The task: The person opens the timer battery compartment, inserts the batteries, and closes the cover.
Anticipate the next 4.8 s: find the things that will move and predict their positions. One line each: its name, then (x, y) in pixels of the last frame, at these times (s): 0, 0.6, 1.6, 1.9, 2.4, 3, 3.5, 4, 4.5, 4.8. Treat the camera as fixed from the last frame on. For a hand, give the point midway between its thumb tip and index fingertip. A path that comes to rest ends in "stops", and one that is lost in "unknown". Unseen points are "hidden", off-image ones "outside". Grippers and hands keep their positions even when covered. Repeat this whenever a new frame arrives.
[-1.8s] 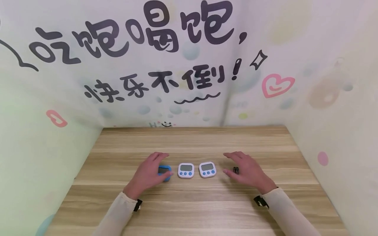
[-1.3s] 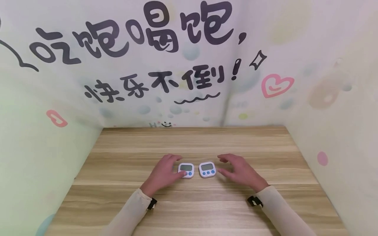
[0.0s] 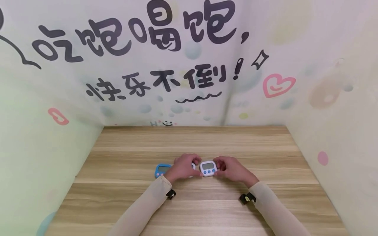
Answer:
white battery cover: hidden hidden hidden hidden hidden hidden (205, 161) (205, 161) (210, 161) (212, 165)

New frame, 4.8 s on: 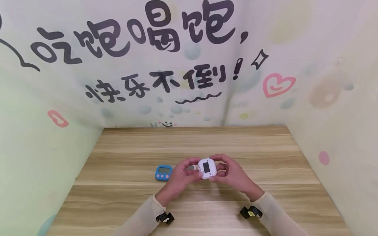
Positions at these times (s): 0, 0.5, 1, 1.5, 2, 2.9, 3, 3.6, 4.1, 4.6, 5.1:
white digital timer: (207, 168) (206, 170) (207, 174) (205, 173) (202, 168) (198, 169) stops
white battery cover: (213, 166) (212, 169) (213, 172) (212, 172) (212, 171) (216, 189) (218, 191) (219, 194) stops
left hand: (202, 167) (201, 167) (203, 171) (201, 170) (198, 166) (194, 167) stops
right hand: (209, 169) (208, 166) (208, 170) (208, 168) (210, 168) (214, 187) (215, 189) (216, 190) (225, 175) (232, 170) (234, 172)

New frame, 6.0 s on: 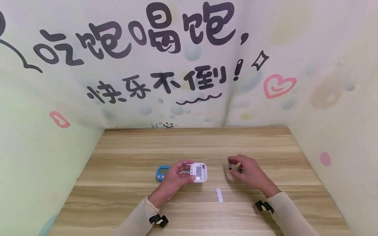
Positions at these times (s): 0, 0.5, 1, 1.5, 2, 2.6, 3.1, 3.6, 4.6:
white digital timer: (199, 172) (200, 172) (201, 173) (202, 174) (201, 175) (205, 178) (206, 179) (204, 175) (198, 174)
black AAA battery: (230, 165) (223, 165) (213, 172) (208, 176) (208, 176) (211, 177) (212, 177) (210, 174) (204, 173)
left hand: (194, 170) (196, 170) (197, 171) (197, 171) (197, 173) (200, 175) (201, 176) (199, 173) (193, 173)
right hand: (228, 165) (222, 167) (212, 174) (207, 178) (206, 177) (207, 178) (208, 177) (211, 174) (217, 197)

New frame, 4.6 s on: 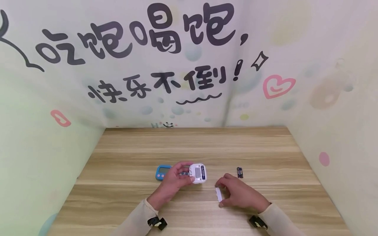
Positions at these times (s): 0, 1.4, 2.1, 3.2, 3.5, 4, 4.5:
white digital timer: (198, 173) (200, 175) (203, 176) (206, 175) (206, 175) (204, 171) (207, 167)
white battery cover: (219, 194) (215, 179) (212, 175) (212, 175) (212, 173) (210, 169) (212, 166)
left hand: (193, 172) (195, 173) (199, 174) (201, 173) (201, 172) (199, 169) (200, 168)
right hand: (216, 196) (213, 176) (210, 171) (210, 174) (209, 172) (208, 172) (210, 169)

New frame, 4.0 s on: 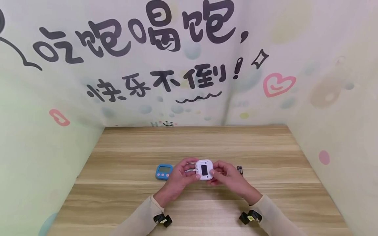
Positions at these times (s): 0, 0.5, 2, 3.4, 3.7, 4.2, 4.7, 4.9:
left hand: (199, 168) (200, 167) (204, 167) (203, 167) (193, 164) (184, 167) (184, 170) (183, 170)
right hand: (208, 171) (210, 168) (212, 167) (210, 167) (204, 166) (195, 166) (190, 170) (190, 170)

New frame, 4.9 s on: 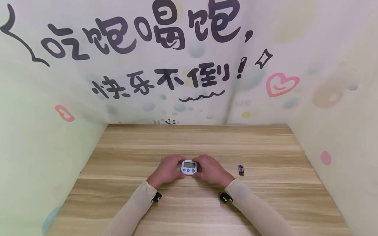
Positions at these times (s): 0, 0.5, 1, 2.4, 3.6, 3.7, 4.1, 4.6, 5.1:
white digital timer: (189, 167) (191, 166) (195, 163) (202, 161) (201, 164) (201, 165) (200, 166) (203, 167) (205, 170)
left hand: (185, 167) (187, 167) (190, 165) (195, 161) (197, 164) (196, 163) (193, 161) (199, 164) (201, 166)
right hand: (192, 168) (194, 167) (199, 163) (205, 163) (205, 164) stops

